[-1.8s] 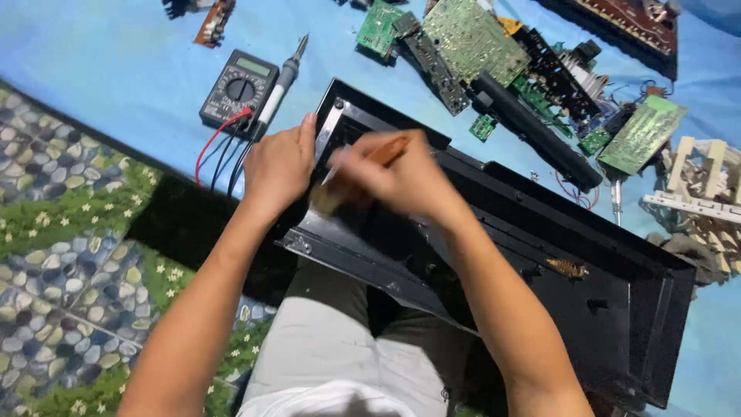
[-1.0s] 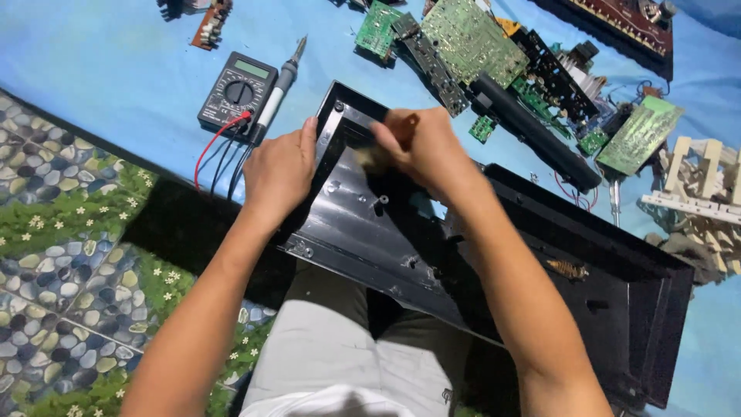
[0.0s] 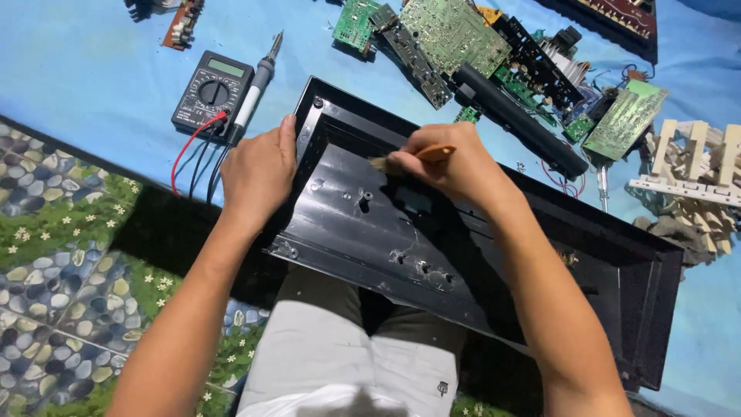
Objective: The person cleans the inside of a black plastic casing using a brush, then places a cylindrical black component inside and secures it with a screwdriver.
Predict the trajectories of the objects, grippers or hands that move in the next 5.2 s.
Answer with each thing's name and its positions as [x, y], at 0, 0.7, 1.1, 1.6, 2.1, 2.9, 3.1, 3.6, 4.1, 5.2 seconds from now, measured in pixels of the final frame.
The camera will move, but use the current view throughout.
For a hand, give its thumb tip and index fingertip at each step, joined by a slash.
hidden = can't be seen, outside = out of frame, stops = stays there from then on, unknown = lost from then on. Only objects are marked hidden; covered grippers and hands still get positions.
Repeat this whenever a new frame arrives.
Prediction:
orange-handled paintbrush: [417, 158] [456, 180] [440, 193] [432, 190] [454, 181] [432, 176] [453, 175] [434, 202] [460, 187] [461, 181]
right hand: [398, 157]/[403, 162] [434, 177]/[439, 182] [423, 199]/[424, 198] [414, 195]/[412, 190] [429, 179]/[427, 183] [405, 179]/[411, 181] [424, 169]/[430, 180] [414, 200]/[418, 200] [429, 172]/[432, 186] [440, 158]/[446, 187]

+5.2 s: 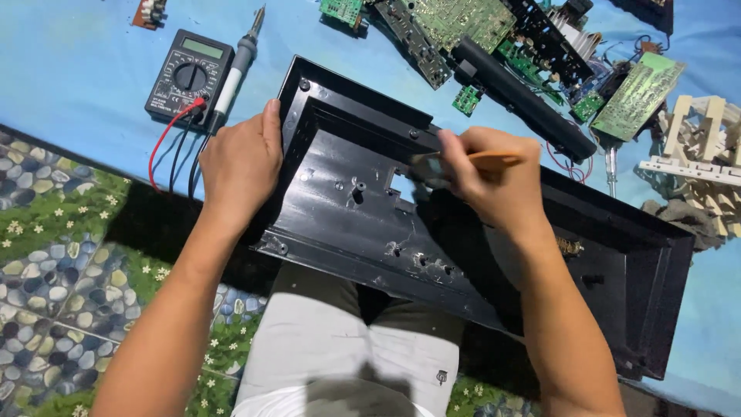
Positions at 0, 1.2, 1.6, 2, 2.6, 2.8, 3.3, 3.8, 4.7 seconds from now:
orange-handled paintbrush: [465, 162] [472, 185] [466, 191] [467, 183] [459, 187] [457, 193] [494, 213] [475, 223] [478, 214]
right hand: [443, 137]/[449, 169] [445, 164]/[456, 197] [439, 170]/[450, 200] [445, 154]/[446, 185] [439, 158]/[440, 183] [437, 169]/[445, 196] [476, 201]/[479, 206] [454, 215]/[454, 211] [454, 201]/[453, 197]

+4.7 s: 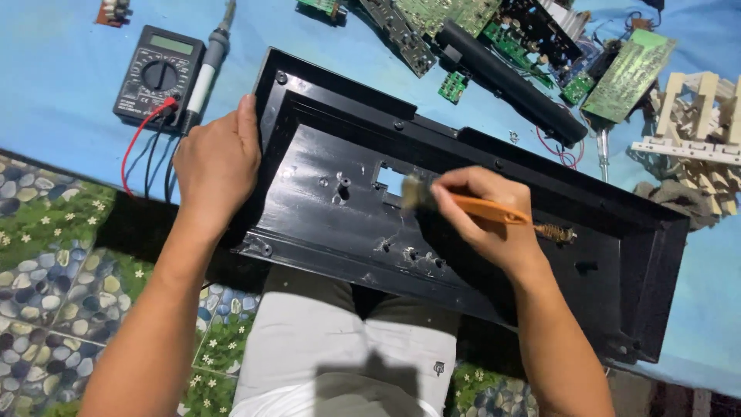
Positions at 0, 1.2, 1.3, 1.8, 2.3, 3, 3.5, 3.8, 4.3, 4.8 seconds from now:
orange-handled paintbrush: [463, 204] [457, 198] [441, 215] [485, 191] [470, 182] [484, 167] [472, 176] [476, 176] [465, 177] [647, 227]
black plastic casing: [455, 213] [453, 213] [454, 214] [454, 214] [451, 213] [449, 214] [449, 213] [450, 213] [446, 216] [419, 224]
left hand: [249, 99]/[251, 140] [246, 103]/[249, 139] [247, 105]/[252, 140] [246, 104]/[250, 140] [248, 102]/[251, 141] [244, 104]/[250, 137] [244, 103]/[245, 138] [243, 103]/[245, 139] [240, 106]/[240, 140] [228, 109]/[215, 152]
right hand: [438, 192]/[437, 187] [428, 186]/[426, 177] [412, 209]/[407, 203] [448, 186]/[447, 173] [425, 183]/[428, 173] [448, 156]/[445, 155] [427, 180]/[425, 171] [430, 177]/[428, 170] [430, 168]/[426, 166] [602, 206]/[603, 203]

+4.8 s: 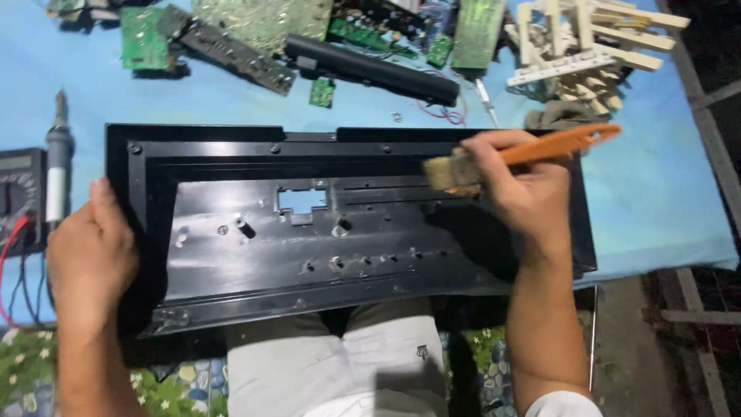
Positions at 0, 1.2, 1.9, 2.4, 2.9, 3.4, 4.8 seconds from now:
orange-handled paintbrush: [519, 154] [596, 246] [607, 232] [577, 206] [588, 194] [481, 164] [259, 167]
black plastic casing: [350, 222] [332, 215] [336, 218] [342, 225] [339, 227] [351, 221] [356, 213]
left hand: [100, 187]/[112, 231] [77, 156]/[98, 191] [96, 162]/[113, 170] [99, 166]/[120, 175] [93, 174]/[118, 196] [101, 170]/[108, 202] [90, 167]/[111, 198]
right hand: [478, 150]/[478, 146] [580, 227]/[578, 234] [592, 212]/[593, 220] [553, 195]/[553, 211] [579, 183]/[584, 180] [463, 169]/[468, 160] [245, 174]/[238, 168]

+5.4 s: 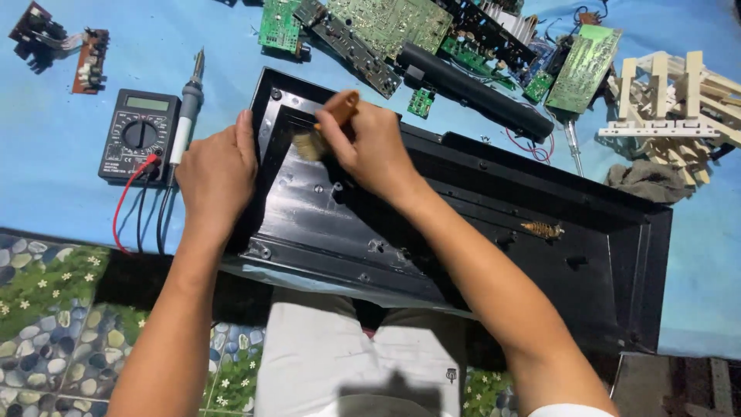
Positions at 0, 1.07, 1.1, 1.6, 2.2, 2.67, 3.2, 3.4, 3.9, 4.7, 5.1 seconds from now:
orange-handled paintbrush: [326, 120] [400, 156] [398, 150] [382, 153] [383, 146] [382, 145] [372, 172] [397, 158] [381, 211] [422, 167] [410, 192]
right hand: [315, 115]/[323, 129] [388, 158]/[386, 159] [387, 156]/[384, 159] [367, 161]/[365, 160] [370, 153]/[371, 157] [369, 150]/[369, 155] [356, 178]/[358, 181] [380, 157]/[378, 162] [372, 218]/[375, 221] [410, 170]/[404, 175] [389, 203]/[387, 205]

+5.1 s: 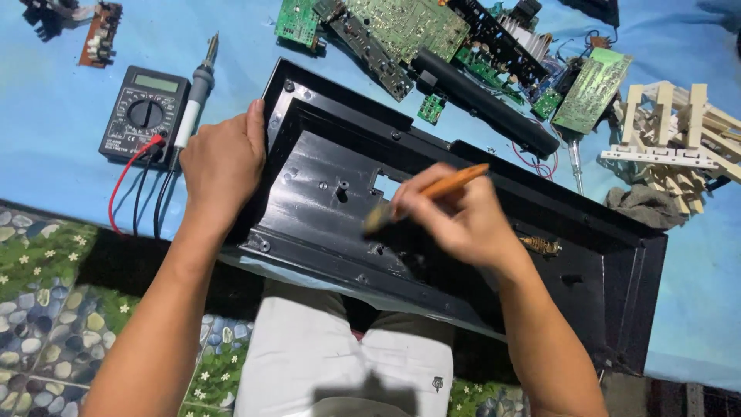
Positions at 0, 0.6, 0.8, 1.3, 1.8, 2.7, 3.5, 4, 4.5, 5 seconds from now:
orange-handled paintbrush: [426, 195] [411, 193] [397, 182] [298, 160] [329, 117] [411, 134] [418, 159] [438, 167] [440, 180] [450, 188]
black plastic casing: [448, 221] [450, 221] [450, 225] [450, 227] [444, 225] [448, 229] [448, 233] [445, 229] [437, 230] [421, 238]
left hand: [260, 100]/[255, 146] [262, 100]/[257, 145] [260, 100]/[259, 143] [254, 98]/[265, 144] [250, 98]/[260, 147] [253, 100]/[259, 146] [251, 101]/[251, 142] [247, 101]/[248, 141] [240, 108]/[239, 141] [238, 109]/[222, 146]
right hand: [403, 203]/[401, 206] [387, 196]/[384, 202] [385, 185]/[393, 198] [276, 164]/[277, 170] [321, 125]/[324, 125] [399, 137]/[399, 139] [406, 161]/[401, 168] [418, 170]/[411, 174] [424, 185]/[420, 188] [438, 189]/[436, 195]

